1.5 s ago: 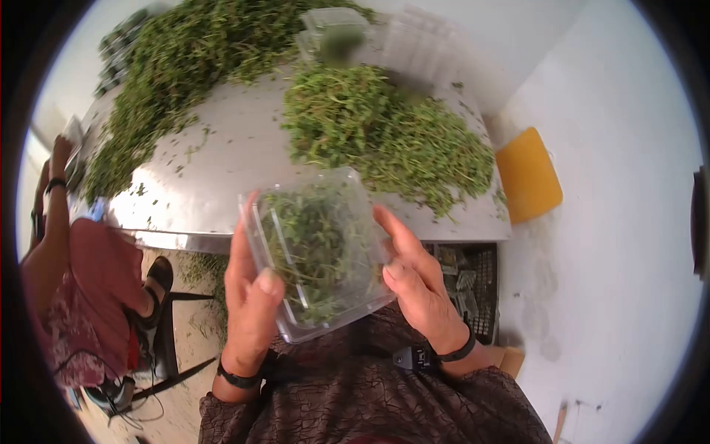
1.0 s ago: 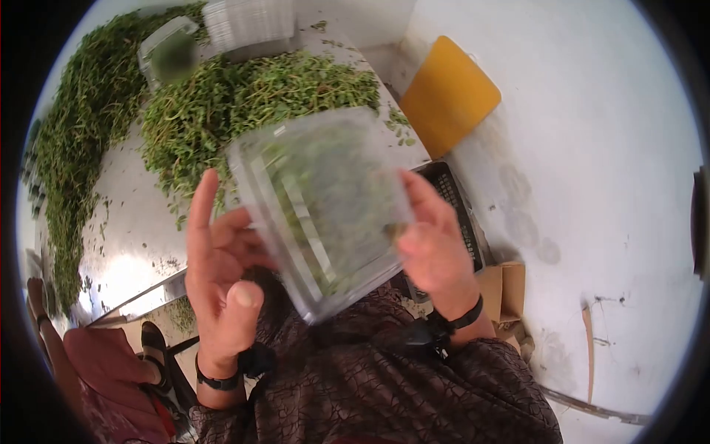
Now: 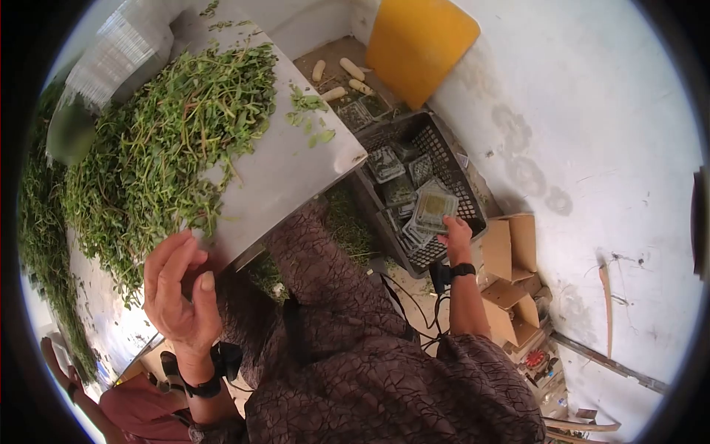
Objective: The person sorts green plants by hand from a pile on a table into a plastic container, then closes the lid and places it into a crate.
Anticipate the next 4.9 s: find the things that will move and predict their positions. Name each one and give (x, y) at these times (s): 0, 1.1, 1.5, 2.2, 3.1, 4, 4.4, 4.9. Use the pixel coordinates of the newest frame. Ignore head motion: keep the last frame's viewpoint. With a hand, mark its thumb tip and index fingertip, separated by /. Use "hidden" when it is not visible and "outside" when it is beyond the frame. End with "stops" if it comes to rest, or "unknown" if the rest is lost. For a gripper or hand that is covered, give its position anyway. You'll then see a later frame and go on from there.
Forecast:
closed clear plastic container of greens: (435, 210) (418, 223) stops
left hand: (200, 271)/(189, 238) (219, 273)/(205, 251) (196, 303)/(177, 286) (109, 323)/(93, 319) (121, 315)/(104, 310) (119, 317)/(104, 314) (117, 320)/(104, 316) (100, 368)/(89, 332)
right hand: (444, 215)/(446, 214) (420, 248)/(425, 245) (464, 172)/(457, 171) outside (89, 51)/(97, 45) unknown

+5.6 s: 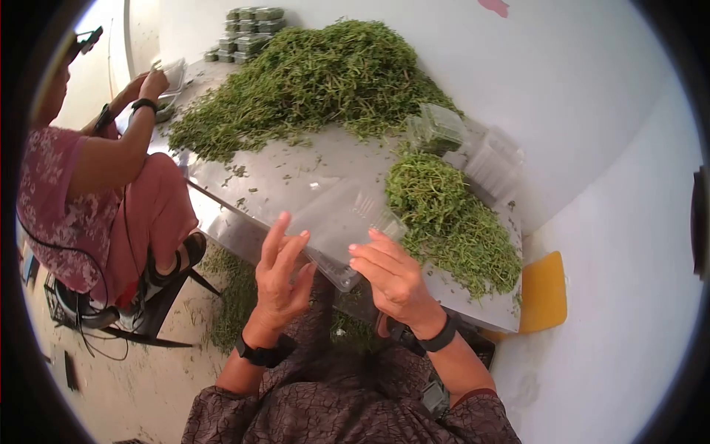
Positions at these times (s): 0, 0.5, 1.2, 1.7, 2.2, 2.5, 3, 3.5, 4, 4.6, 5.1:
clear plastic clamshell container: (333, 222) (335, 190) stops
small bunch of green sprigs: hidden hidden hidden (480, 213) (502, 208) (500, 191) (356, 218) stops
small bunch of green sprigs: hidden hidden hidden hidden hidden hidden hidden hidden (457, 220) (498, 187) (401, 184)
left hand: (302, 265)/(307, 236) (301, 236)/(300, 214) (311, 224)/(311, 198) (323, 232)/(323, 208) (324, 230)/(322, 206) (325, 231)/(324, 207) (325, 234)/(325, 209) (325, 233)/(325, 208) (327, 234)/(329, 209) stops
right hand: (373, 275)/(355, 260) (399, 232)/(392, 207) (440, 202)/(434, 193) (491, 218)/(482, 204) (501, 199)/(496, 196) (495, 178)/(488, 171) (385, 214)/(380, 186) (435, 234)/(439, 220) (454, 222)/(459, 220) (507, 191)/(502, 198) (421, 180)/(413, 178)

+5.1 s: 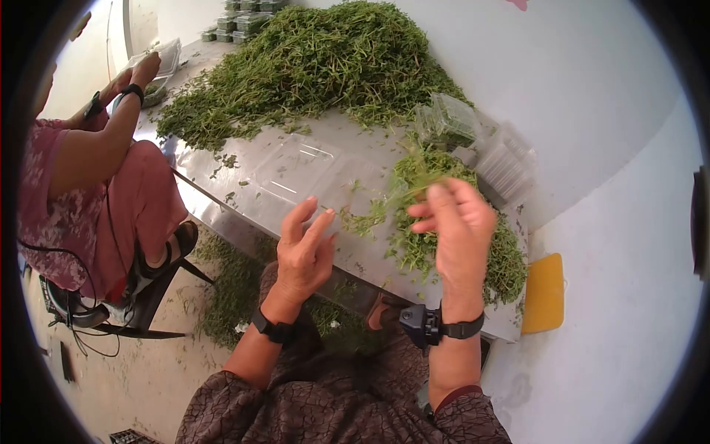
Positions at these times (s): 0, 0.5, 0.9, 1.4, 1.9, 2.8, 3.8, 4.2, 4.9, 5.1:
clear plastic clamshell container: (331, 189) (331, 189) (331, 189) (331, 189) (350, 206) (355, 209) (359, 205) (360, 205) (372, 208) (359, 193)
small bunch of green sprigs: (410, 186) (364, 217) (364, 217) (364, 217) (364, 236) (368, 236) (368, 229) hidden hidden hidden
left hand: (324, 236)/(331, 211) (323, 238)/(327, 213) (318, 238)/(328, 206) (336, 248)/(349, 221) (339, 250)/(341, 234) (347, 254)/(355, 239) (341, 255)/(343, 229) (346, 264)/(349, 248) (358, 272)/(358, 256) (343, 254)/(345, 244)
right hand: (436, 186)/(425, 181) (416, 241)/(414, 233) (380, 264)/(387, 248) (399, 252)/(397, 241) (395, 249)/(390, 234) (379, 263)/(383, 248) (418, 270)/(418, 252) (390, 276)/(392, 256) (400, 280)/(406, 262) (417, 282)/(424, 272)

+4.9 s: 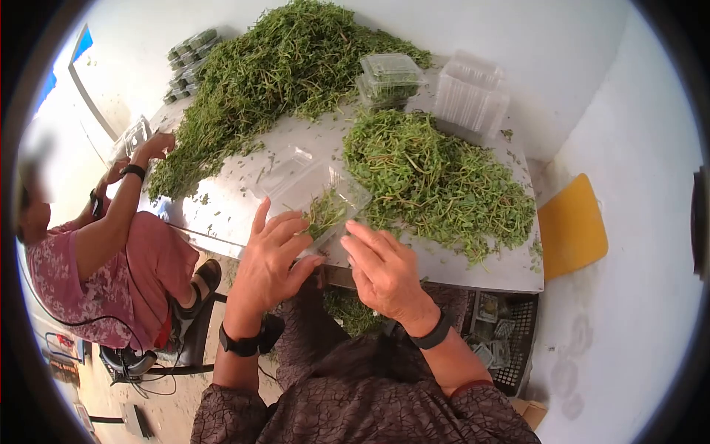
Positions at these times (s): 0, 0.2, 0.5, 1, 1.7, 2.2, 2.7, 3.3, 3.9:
clear plastic clamshell container: (311, 194) (303, 184) stops
small bunch of green sprigs: hidden hidden hidden hidden (390, 216) (387, 226) (386, 227) (384, 232) (309, 198)
left hand: (315, 259)/(307, 244) (300, 246)/(296, 236) (299, 240)/(296, 218) (369, 244)/(378, 222) (378, 213)/(380, 205) (382, 235)/(377, 214) (380, 231)/(375, 219) (375, 237)/(374, 225) (293, 209)/(287, 190)
right hand: (356, 256)/(348, 237) (381, 253)/(380, 241) (387, 251)/(385, 243) (396, 249)/(394, 243) (398, 247)/(396, 243) stops

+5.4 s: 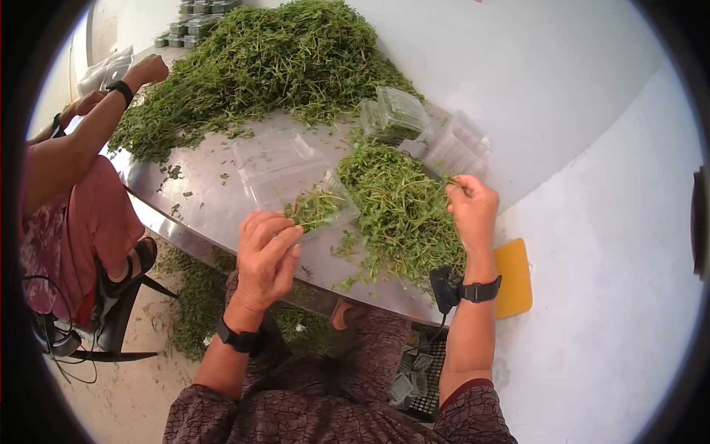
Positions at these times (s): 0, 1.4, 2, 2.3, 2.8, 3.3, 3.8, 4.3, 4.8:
small bunch of green sprigs: (446, 184) (313, 213) hidden hidden hidden hidden hidden hidden hidden
right hand: (446, 186)/(446, 182) (360, 211)/(356, 202) (307, 238)/(318, 237) (398, 194)/(404, 190) (414, 203)/(416, 208) (413, 195)/(413, 202) (419, 193)/(418, 193) (417, 195)/(417, 195) (425, 201)/(426, 206)

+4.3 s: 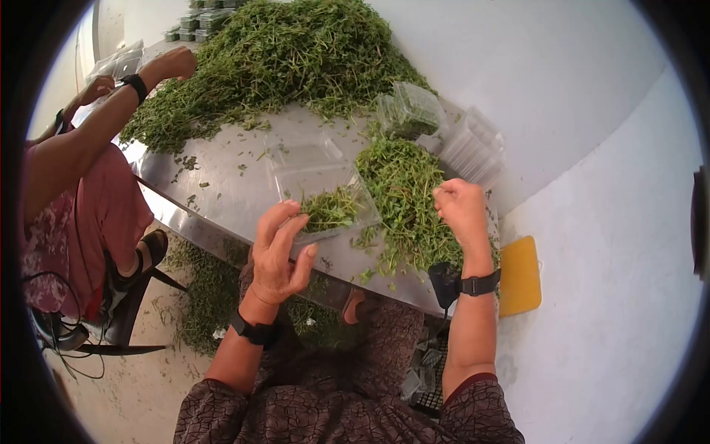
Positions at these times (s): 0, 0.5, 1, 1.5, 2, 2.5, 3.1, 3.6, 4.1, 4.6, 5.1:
clear plastic clamshell container: (318, 189) (320, 189) (319, 187) (316, 189) (308, 192) (308, 186) (317, 196) (320, 202) (322, 208) stops
bunch of long-stemmed green sprigs: hidden (443, 195) (468, 181) (431, 172) (326, 199) (325, 198) (328, 214) (333, 215) (339, 221) (329, 223) (328, 223)
left hand: (309, 244)/(303, 216) (310, 246)/(298, 214) (307, 244)/(298, 214) (307, 244)/(296, 212) (306, 244)/(293, 210) (304, 242)/(296, 216) (317, 272)/(317, 249) (315, 274)/(318, 252) (315, 275)/(318, 253) (268, 249)/(260, 222) (276, 218)/(274, 199)
right hand: (435, 189)/(436, 190) (443, 196)/(444, 200) (482, 178)/(476, 180) (454, 176)/(446, 174) (363, 198)/(357, 190) (357, 234)/(360, 212) (363, 236)/(359, 227) (336, 260)/(343, 261) (366, 219)/(372, 203) (342, 229)/(346, 228) (349, 232)/(347, 212)

